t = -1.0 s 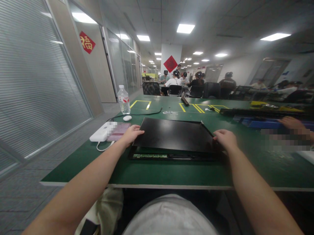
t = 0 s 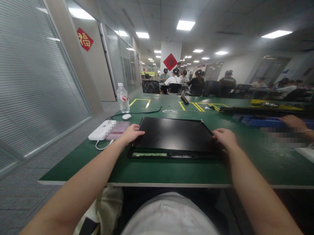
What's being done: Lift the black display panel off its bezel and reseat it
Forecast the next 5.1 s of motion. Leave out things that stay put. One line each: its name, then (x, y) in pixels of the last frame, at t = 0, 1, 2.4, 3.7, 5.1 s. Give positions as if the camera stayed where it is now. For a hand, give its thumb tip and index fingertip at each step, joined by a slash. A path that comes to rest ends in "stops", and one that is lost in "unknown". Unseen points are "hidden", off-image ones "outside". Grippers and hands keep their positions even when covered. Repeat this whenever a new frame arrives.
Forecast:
left hand: (147, 133)/(142, 128) (146, 133)/(142, 128) (144, 135)/(142, 134) (144, 149)/(149, 134) (143, 138)/(144, 132)

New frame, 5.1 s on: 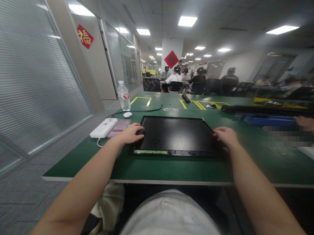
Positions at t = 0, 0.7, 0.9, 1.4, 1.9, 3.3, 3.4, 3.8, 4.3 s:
left hand: (144, 136)/(145, 130) (139, 134)/(144, 132) (138, 134)/(144, 131) (137, 134)/(144, 132) (137, 133)/(143, 129) (142, 127)/(143, 120) (143, 127)/(142, 120) (147, 128)/(143, 121) (147, 131)/(147, 123)

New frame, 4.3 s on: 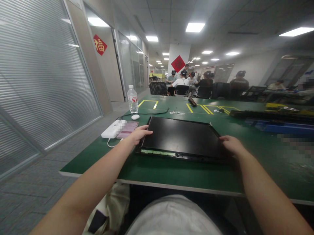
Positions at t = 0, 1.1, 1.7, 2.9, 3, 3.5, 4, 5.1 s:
black display panel: (183, 136) (182, 135) (184, 129) (194, 129) (197, 128) (217, 125) (231, 128) (242, 131)
left hand: (154, 133)/(154, 126) (154, 132)/(154, 125) (155, 128)/(155, 115) (153, 126)/(153, 124) (153, 126)/(152, 124) (155, 135)/(155, 131) (155, 138)/(156, 134) (155, 139)/(157, 134)
right hand: (224, 144)/(218, 140) (221, 143)/(218, 140) (221, 134)/(220, 137) (234, 130)/(236, 128) (235, 129)/(237, 128) (245, 129)/(246, 127) (256, 132)/(261, 132) (254, 139)/(263, 139)

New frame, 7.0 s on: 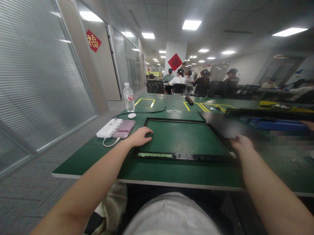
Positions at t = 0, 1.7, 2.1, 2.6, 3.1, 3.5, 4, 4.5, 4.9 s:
black display panel: hidden hidden (189, 122) (177, 125) (175, 124) (177, 126) (178, 129) stops
left hand: (152, 138)/(154, 134) (148, 121)/(149, 121) (148, 123)/(150, 119) (141, 121)/(143, 116) (141, 124)/(145, 116) (146, 126)/(146, 118) (150, 128)/(147, 120) (151, 130)/(147, 122) (152, 131)/(148, 124)

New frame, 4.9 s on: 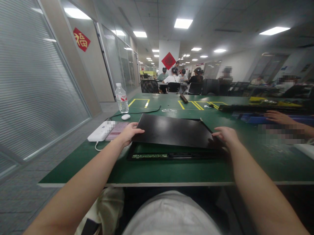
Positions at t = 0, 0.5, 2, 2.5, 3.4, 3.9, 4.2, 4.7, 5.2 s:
left hand: (146, 132)/(141, 124) (146, 135)/(141, 127) (146, 132)/(141, 128) (141, 130)/(141, 129) (142, 134)/(142, 134) (147, 143)/(148, 134) (146, 150)/(150, 136) (144, 154)/(152, 136) (144, 153)/(154, 137)
right hand: (216, 130)/(214, 129) (214, 131)/(214, 131) (214, 131)/(212, 132) (214, 131)/(212, 132) (213, 131)/(212, 132) (213, 131)/(210, 130) (207, 134)/(203, 131) stops

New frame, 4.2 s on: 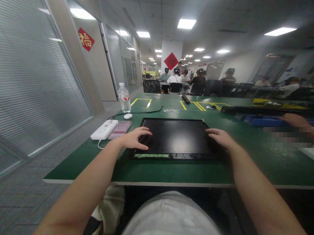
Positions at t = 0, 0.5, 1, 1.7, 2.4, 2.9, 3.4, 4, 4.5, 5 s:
left hand: (147, 149)/(152, 135) (145, 153)/(154, 136) (145, 152)/(156, 137) (145, 151)/(156, 138) (142, 134)/(143, 131) (138, 136)/(144, 132) (139, 135)/(140, 135) (142, 128)/(142, 124) (147, 127)/(143, 122) (149, 131)/(146, 125)

